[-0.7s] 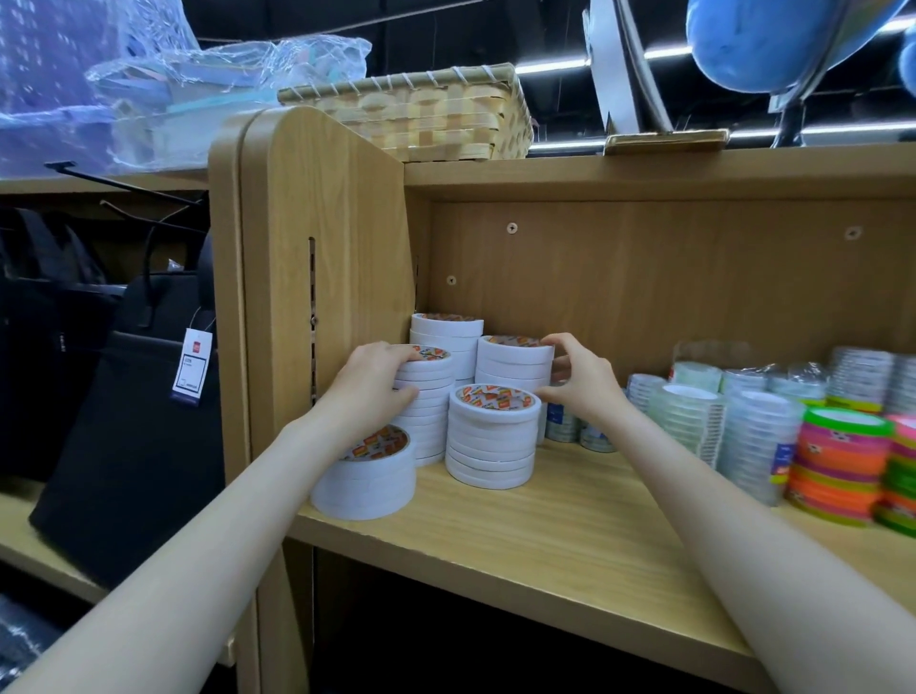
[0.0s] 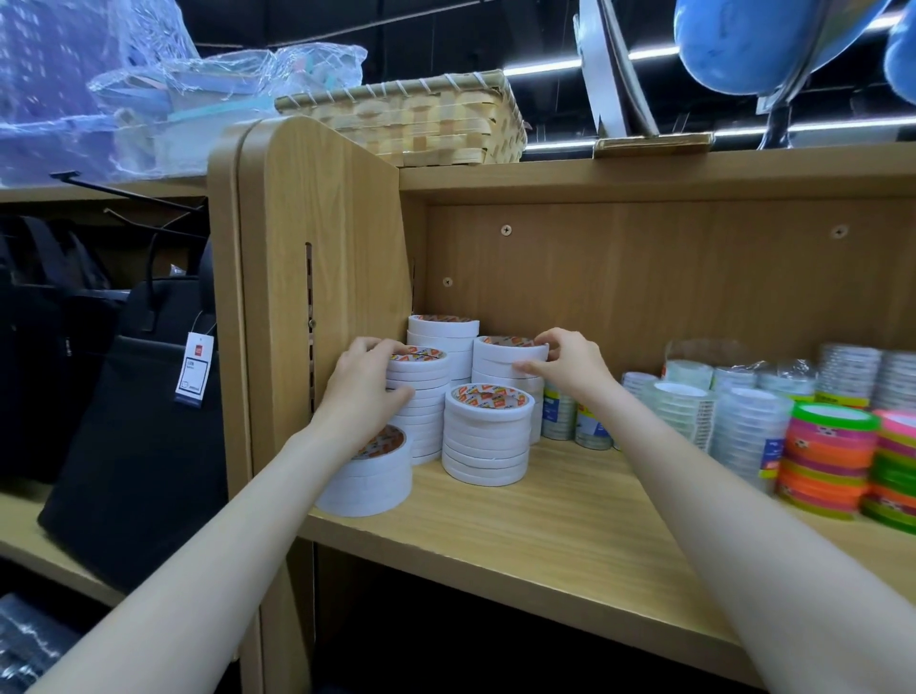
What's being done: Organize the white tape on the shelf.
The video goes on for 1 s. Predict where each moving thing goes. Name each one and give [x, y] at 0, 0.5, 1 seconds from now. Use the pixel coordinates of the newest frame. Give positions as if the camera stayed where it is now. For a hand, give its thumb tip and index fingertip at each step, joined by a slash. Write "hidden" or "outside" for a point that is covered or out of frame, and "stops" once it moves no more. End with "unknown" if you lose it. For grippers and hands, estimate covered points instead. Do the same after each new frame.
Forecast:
left hand: [405, 381]/[405, 343] [392, 409]/[400, 380] [394, 416]/[398, 389]
right hand: [511, 361]/[535, 336] [494, 415]/[502, 407] [499, 414]/[503, 399]

